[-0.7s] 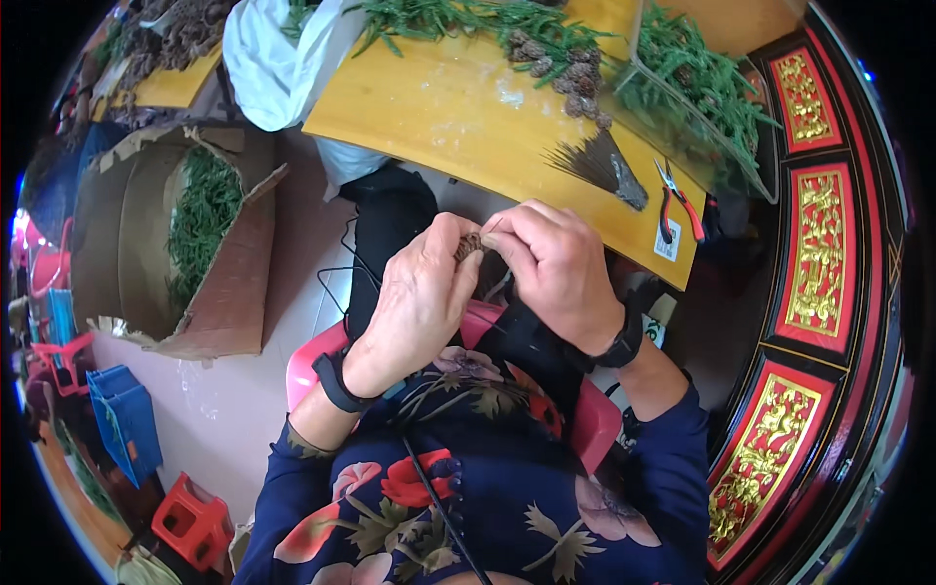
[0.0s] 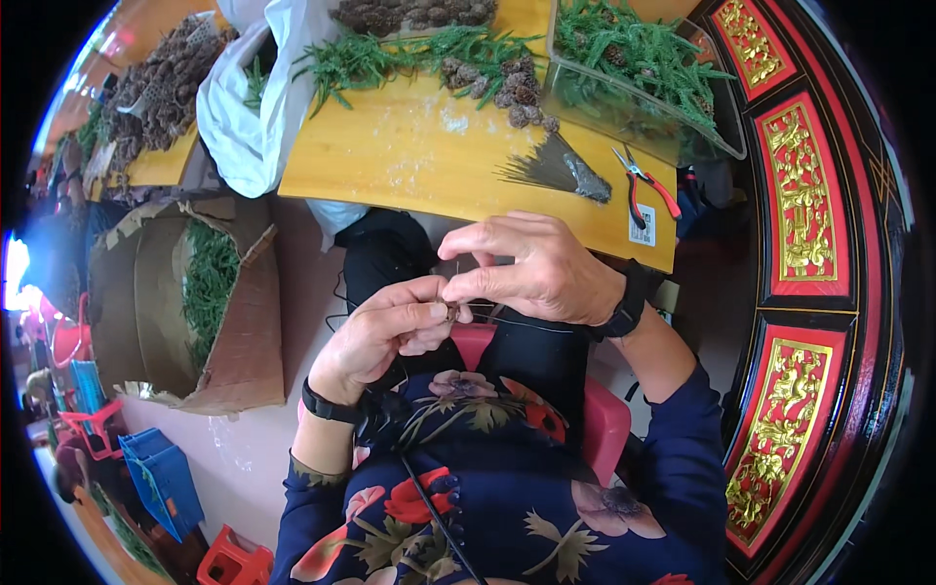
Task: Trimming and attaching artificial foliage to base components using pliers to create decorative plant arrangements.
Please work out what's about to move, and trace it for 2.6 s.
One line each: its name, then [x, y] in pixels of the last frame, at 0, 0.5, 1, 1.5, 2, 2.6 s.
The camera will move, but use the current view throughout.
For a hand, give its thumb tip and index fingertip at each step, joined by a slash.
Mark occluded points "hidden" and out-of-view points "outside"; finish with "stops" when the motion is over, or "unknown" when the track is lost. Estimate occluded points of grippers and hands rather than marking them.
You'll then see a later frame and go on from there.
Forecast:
small brown pine cone with wire: [452, 309] [483, 288] [523, 268] [571, 250] [586, 250] [554, 265]
thin bare green stem: hidden hidden hidden hidden outside [247, 152]
left hand: [441, 305]/[463, 314] [496, 290]/[500, 286] [541, 267]/[526, 237] [451, 96]/[437, 74] outside [205, 125]/[210, 108]
right hand: [475, 292]/[456, 286] [509, 279]/[510, 269] [545, 250]/[532, 247] [593, 235]/[579, 237] [607, 233]/[593, 236] [577, 246]/[557, 250]

